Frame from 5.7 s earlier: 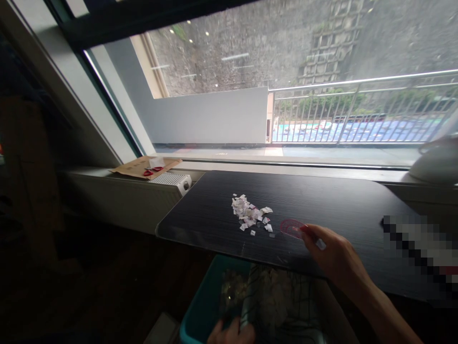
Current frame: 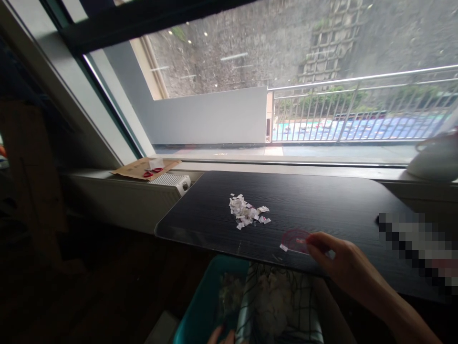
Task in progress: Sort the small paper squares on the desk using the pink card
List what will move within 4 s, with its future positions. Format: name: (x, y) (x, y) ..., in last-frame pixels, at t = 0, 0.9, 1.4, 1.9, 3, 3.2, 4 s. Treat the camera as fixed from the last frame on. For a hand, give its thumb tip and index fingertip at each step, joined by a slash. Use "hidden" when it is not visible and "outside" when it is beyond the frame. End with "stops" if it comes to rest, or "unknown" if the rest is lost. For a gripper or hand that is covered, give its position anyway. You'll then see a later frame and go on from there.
translucent pink card: (296, 241) (300, 262) (299, 253) (299, 254) (307, 292) (310, 298) (310, 310)
teal plastic bin: (215, 301) (215, 301) (215, 301) (213, 319) (235, 333) (239, 336) (239, 336)
small white paper square: (283, 247) (286, 263) (285, 261) (285, 261) hidden hidden hidden
right hand: (308, 245)/(305, 246) (320, 269)/(314, 266) (313, 257)/(309, 258) (314, 257)/(309, 259) (317, 303)/(309, 295) (315, 301)/(306, 295) (322, 316)/(321, 324)

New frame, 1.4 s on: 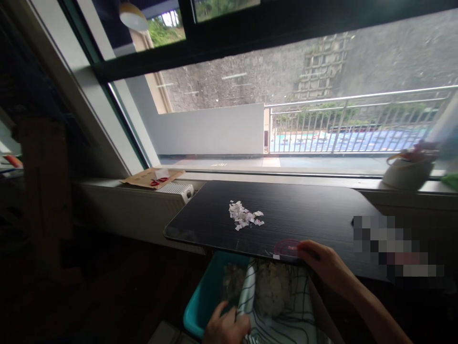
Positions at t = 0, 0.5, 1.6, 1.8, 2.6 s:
translucent pink card: (287, 249) (288, 250) (295, 285) (298, 289) (297, 299)
white cloth with dark grid pattern: hidden (284, 319) (292, 324) (293, 325) (289, 307)
teal plastic bin: (220, 294) (216, 298) (233, 304) stops
right hand: (298, 251)/(296, 254) (298, 251)/(296, 255) (303, 292)/(298, 288) (301, 290)/(295, 288) (306, 302)/(306, 311)

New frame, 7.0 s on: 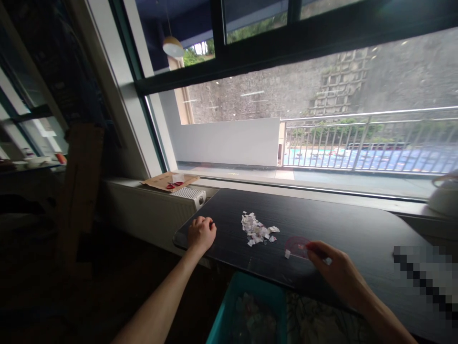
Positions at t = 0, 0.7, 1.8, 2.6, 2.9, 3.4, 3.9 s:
translucent pink card: (298, 247) (302, 252) (312, 273) (316, 268) (280, 241) (274, 240) (278, 251)
small white paper square: (287, 254) (291, 259) (300, 280) hidden hidden hidden hidden
right hand: (307, 251)/(302, 251) (313, 253)/(310, 254) (327, 272)/(325, 277) (327, 272)/(324, 273) (289, 242)/(287, 245) (282, 243)/(279, 246) (289, 254)/(286, 255)

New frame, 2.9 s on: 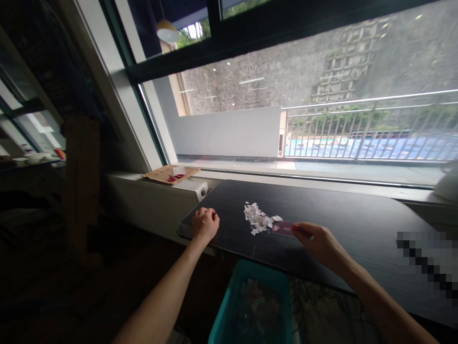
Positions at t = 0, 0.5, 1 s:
translucent pink card: (283, 228) (277, 228) (281, 238)
right hand: (293, 229)/(290, 232) (286, 231)/(282, 233) (292, 240)/(289, 241)

